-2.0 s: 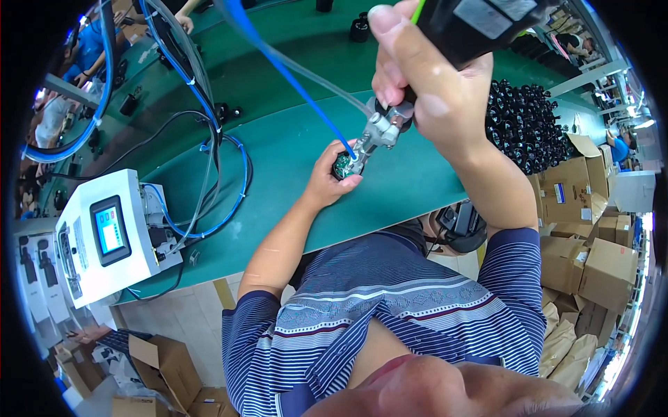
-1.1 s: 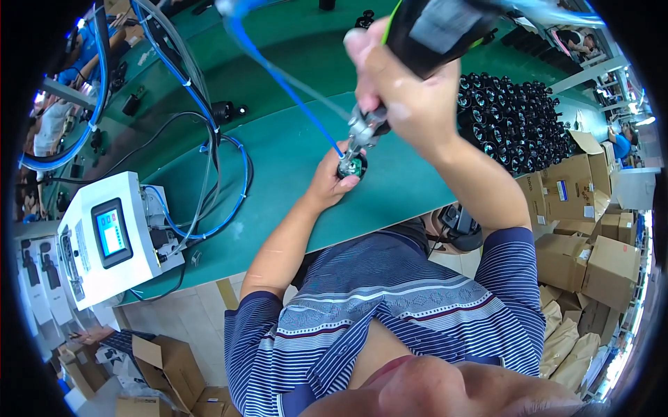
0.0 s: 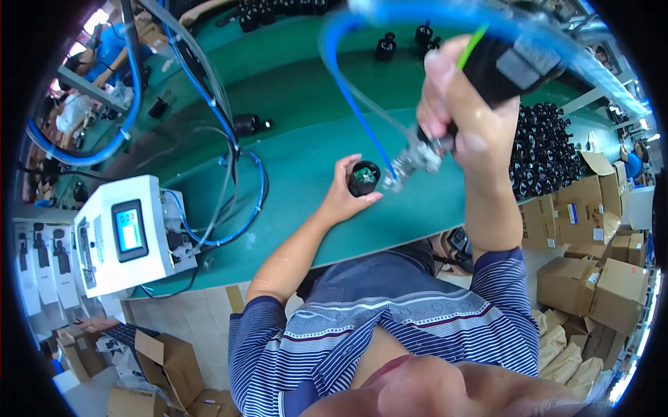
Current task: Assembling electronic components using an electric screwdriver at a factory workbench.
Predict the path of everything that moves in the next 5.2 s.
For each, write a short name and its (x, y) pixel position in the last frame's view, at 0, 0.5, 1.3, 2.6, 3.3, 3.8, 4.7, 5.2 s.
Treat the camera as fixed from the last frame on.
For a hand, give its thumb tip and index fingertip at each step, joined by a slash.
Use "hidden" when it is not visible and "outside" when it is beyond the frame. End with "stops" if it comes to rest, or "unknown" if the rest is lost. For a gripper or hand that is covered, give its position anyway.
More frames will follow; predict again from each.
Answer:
black and green electric screwdriver: (482, 85) (458, 144) (474, 194) (376, 144) (376, 145) (373, 136) (381, 129) (374, 141)
black cylindrical housing with circuit board: (363, 178) (364, 32) (344, 75) stops
black cylindrical housing with circuit board: (247, 125) (247, 125) (278, 136) (348, 208) (352, 205) stops
left hand: (373, 190)/(358, 159) (356, 56)/(359, 50) (266, 149)/(276, 123) (364, 220)/(355, 194) (363, 219)/(356, 193) (360, 218)/(358, 194) (363, 216)/(356, 187) (364, 216)/(358, 186)
right hand: (411, 76)/(416, 72) (429, 150)/(434, 123) (435, 205)/(442, 197) (337, 137)/(342, 129) (339, 132)/(344, 131) (335, 125)/(341, 125) (341, 112)/(350, 114) (335, 130)/(340, 127)

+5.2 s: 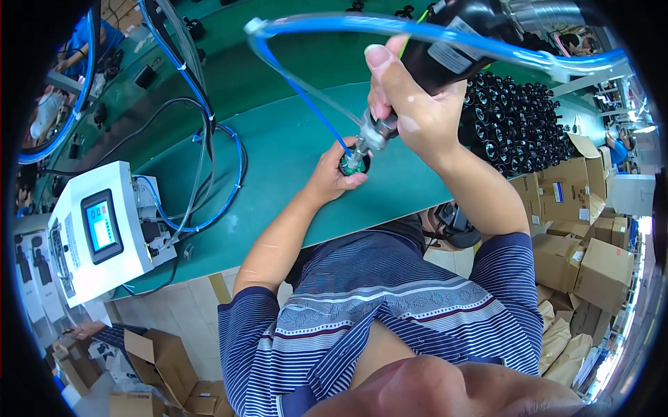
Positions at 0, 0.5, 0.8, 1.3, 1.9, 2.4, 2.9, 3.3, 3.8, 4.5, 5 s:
black and green electric screwdriver: (428, 73) (430, 60) (422, 66) (477, 44) (429, 71) (525, 56) (517, 79) (540, 101) (528, 95) (447, 83) (448, 83)
black cylindrical housing with circuit board: (354, 164) (354, 166) (355, 165) (349, 160) (347, 162) (372, 89) (359, 40) (352, 14) stops
black cylindrical housing with circuit board: hidden hidden hidden hidden hidden (472, 95) (472, 95) (468, 92) (353, 116) (352, 169) (353, 171)
left hand: (369, 179)/(362, 144) (366, 181)/(362, 147) (368, 181)/(363, 146) (370, 171)/(358, 144) (367, 175)/(356, 148) (391, 105)/(381, 77) (396, 12)/(391, 10) (497, 103)/(493, 77) (393, 129)/(389, 94) (371, 189)/(361, 156) (370, 189)/(362, 156)
right hand: (376, 53)/(381, 50) (375, 39)/(381, 39) (363, 58)/(372, 56) (408, 12)/(417, 21) (371, 60)/(378, 60) (494, 57)/(499, 41) (511, 86)/(521, 73) (532, 107)/(541, 93) (501, 97)/(502, 80) (392, 67)/(397, 64) (390, 70)/(394, 62)

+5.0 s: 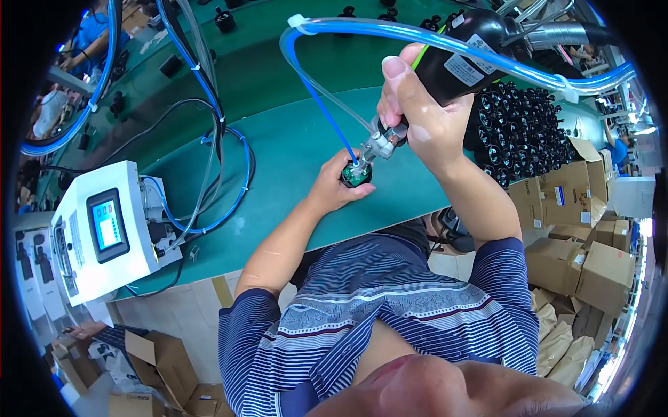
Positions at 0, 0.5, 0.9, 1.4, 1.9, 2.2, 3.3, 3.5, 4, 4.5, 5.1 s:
black and green electric screwdriver: (440, 79) (450, 67) (458, 56) (432, 73) (426, 82) (482, 55) (482, 50) (439, 73) (432, 77) (441, 76) (453, 74)

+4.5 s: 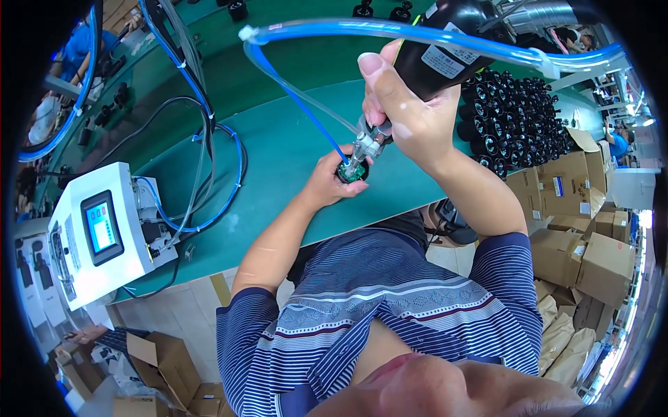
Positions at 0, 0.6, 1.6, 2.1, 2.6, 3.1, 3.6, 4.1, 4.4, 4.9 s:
black and green electric screwdriver: (436, 64) (449, 62) (412, 73) (520, 53) (523, 73) (546, 100) (511, 57) (395, 67) (391, 67) (379, 60)
black cylindrical housing with circuit board: (352, 170) (345, 165) (341, 164) (344, 98) (347, 49) (349, 15) stops
black cylindrical housing with circuit board: hidden hidden hidden (474, 74) (474, 74) (465, 68) (330, 135) (340, 174) stops
left hand: (364, 187)/(363, 156) (362, 180)/(355, 147) (359, 178)/(347, 152) (393, 109)/(383, 80) (400, 7)/(395, 5) (486, 79)/(483, 54) (356, 147)/(345, 105) (347, 191)/(345, 159) stops

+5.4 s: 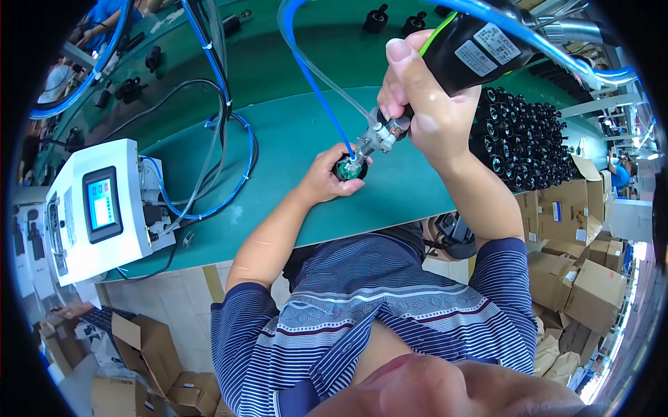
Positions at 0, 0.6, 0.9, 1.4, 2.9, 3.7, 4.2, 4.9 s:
black and green electric screwdriver: (445, 71) (491, 47) (447, 63) (444, 74) (440, 68) (509, 49) (470, 70) (477, 72)
black cylindrical housing with circuit board: (350, 167) (349, 163) (348, 164) (348, 158) (350, 162) (346, 160) (335, 158) (332, 157)
left hand: (360, 185)/(359, 154) (362, 181)/(359, 147) (362, 181)/(357, 150) (361, 176)/(358, 142) (362, 177)/(363, 149) (355, 176)/(354, 145) (355, 166)/(353, 145) (357, 157)/(353, 147)
right hand: (397, 50)/(397, 45) (407, 26)/(412, 26) (397, 38)/(403, 37) (389, 55)/(397, 55) (389, 50)/(398, 51) (444, 20)/(446, 22) (418, 37)/(417, 35) (424, 46)/(424, 37)

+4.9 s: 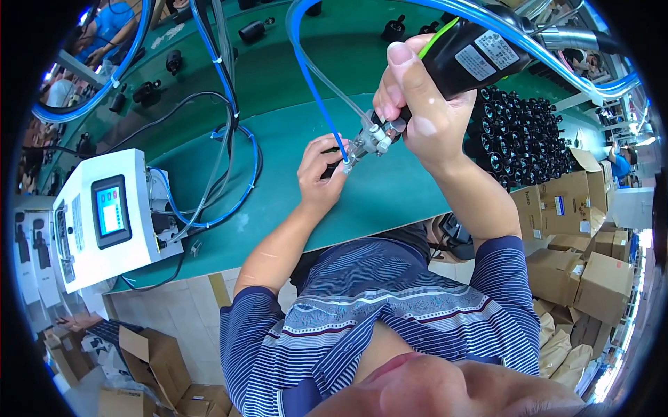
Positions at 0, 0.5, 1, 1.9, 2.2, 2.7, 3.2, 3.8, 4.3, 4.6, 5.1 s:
black and green electric screwdriver: (443, 73) (460, 70) (466, 72) (438, 84) (436, 84) (438, 87) (456, 71) (428, 87) (452, 70) (529, 65) (510, 83)
black cylindrical housing with circuit board: (330, 165) (329, 163) (333, 161) (352, 172) (353, 173) (354, 170) (346, 169) (346, 171) (352, 164) (384, 121) hidden
left hand: (351, 163)/(346, 154) (349, 162)/(347, 158) (354, 166)/(353, 160) (365, 186)/(361, 154) (365, 185)/(362, 154) (364, 187)/(360, 152) (364, 179)/(359, 150) (362, 182)/(357, 159) (368, 178)/(359, 144) (390, 135)/(379, 104) (412, 16)/(410, 14)
right hand: (391, 56)/(392, 47) (415, 39)/(415, 32) (422, 44)/(418, 38) (388, 70)/(393, 67) (388, 71)/(392, 70) (387, 74)/(392, 73) (407, 44)/(412, 47) (380, 76)/(387, 71) (404, 48)/(411, 47) (500, 67)/(498, 54) (504, 89)/(508, 70)

